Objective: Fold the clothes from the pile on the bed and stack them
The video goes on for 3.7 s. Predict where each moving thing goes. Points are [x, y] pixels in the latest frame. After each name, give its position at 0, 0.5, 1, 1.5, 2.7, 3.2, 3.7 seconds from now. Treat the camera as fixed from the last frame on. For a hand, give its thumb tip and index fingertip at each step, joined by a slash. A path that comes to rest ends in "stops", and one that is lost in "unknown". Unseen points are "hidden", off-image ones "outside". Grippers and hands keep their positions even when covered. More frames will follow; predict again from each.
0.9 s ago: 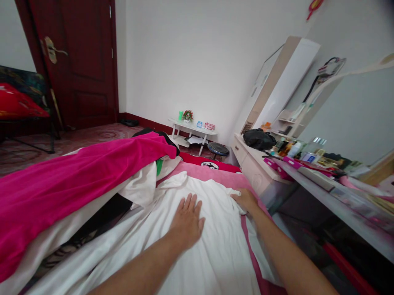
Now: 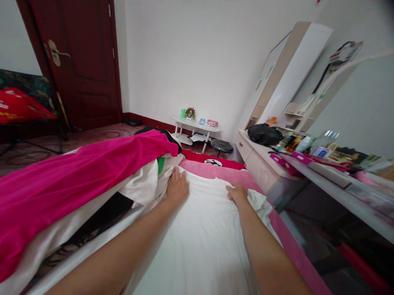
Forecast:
white long-sleeved shirt: [202, 228] [202, 228] [208, 218] [206, 218] outside outside [193, 251]
left hand: [187, 182]/[185, 172] [183, 170]/[180, 166] [196, 169]/[193, 161] [200, 183]/[195, 173] outside outside outside/[195, 256]
right hand: [227, 186]/[229, 190] [235, 186]/[233, 187] [233, 180]/[240, 173] unknown

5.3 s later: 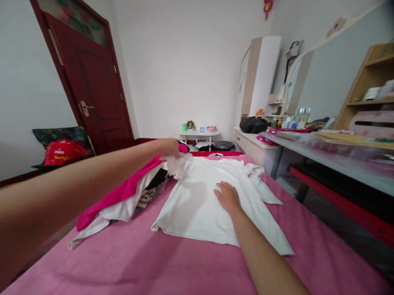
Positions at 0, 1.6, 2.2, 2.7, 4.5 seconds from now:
white long-sleeved shirt: [211, 193] [209, 189] [212, 186] [219, 185] [227, 187]
right hand: [216, 191]/[217, 185] [203, 169]/[206, 166] [208, 169]/[210, 164] [213, 160]/[215, 156] [243, 160]/[242, 160]

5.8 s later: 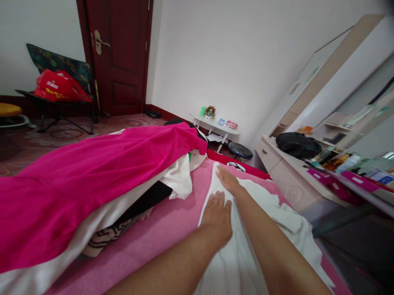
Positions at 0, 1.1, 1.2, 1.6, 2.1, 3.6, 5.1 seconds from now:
white long-sleeved shirt: [240, 225] [247, 268] [250, 280] [258, 271] [252, 262] [263, 259] [246, 266]
left hand: [227, 220]/[228, 200] [221, 201]/[224, 187] [223, 207]/[230, 194] [239, 233]/[241, 213] [240, 234]/[242, 216] [221, 206]/[228, 199] [223, 197]/[224, 200]
right hand: [217, 172]/[217, 167] [236, 232]/[223, 220] [244, 257]/[225, 242] outside [310, 245]/[318, 245] outside [246, 255]/[242, 240]

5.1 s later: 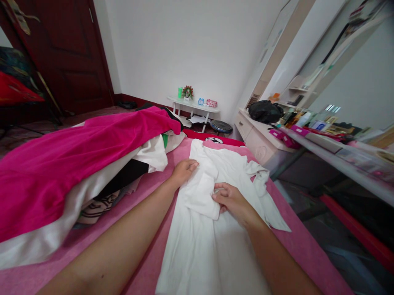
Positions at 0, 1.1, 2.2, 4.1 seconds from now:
white long-sleeved shirt: [215, 203] [220, 205] [224, 200] [207, 201]
left hand: [197, 164]/[200, 166] [210, 182]/[209, 172] [217, 207]/[220, 194] [198, 129]/[198, 135]
right hand: [211, 195]/[212, 188] [220, 193]/[214, 189] [292, 179]/[283, 177] [217, 216]/[213, 224]

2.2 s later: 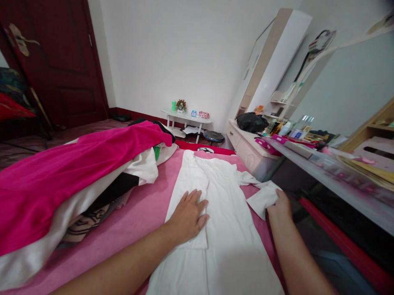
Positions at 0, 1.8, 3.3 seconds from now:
white long-sleeved shirt: [214, 209] [196, 210] [191, 206]
left hand: [205, 216]/[209, 202] [187, 141]/[186, 147] [151, 211]/[151, 217]
right hand: [275, 184]/[267, 182] [204, 223]/[201, 233] [193, 169]/[200, 163]

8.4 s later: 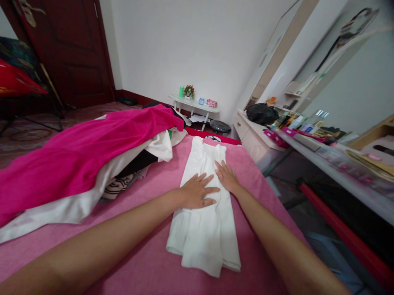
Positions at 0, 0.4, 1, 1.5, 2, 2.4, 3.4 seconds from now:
white long-sleeved shirt: [206, 201] [206, 195] [207, 193] [206, 193] [207, 192] [205, 191] [215, 179]
left hand: [216, 204]/[220, 190] [175, 261]/[204, 240] [206, 203]/[201, 192] [191, 219]/[197, 224] [195, 200]/[209, 192] [179, 193]/[189, 193] [197, 166]/[196, 169]
right hand: [217, 171]/[216, 162] [222, 240]/[207, 229] [217, 201]/[220, 208] [220, 213]/[221, 201] [221, 204]/[211, 191] [235, 215]/[221, 201] unknown

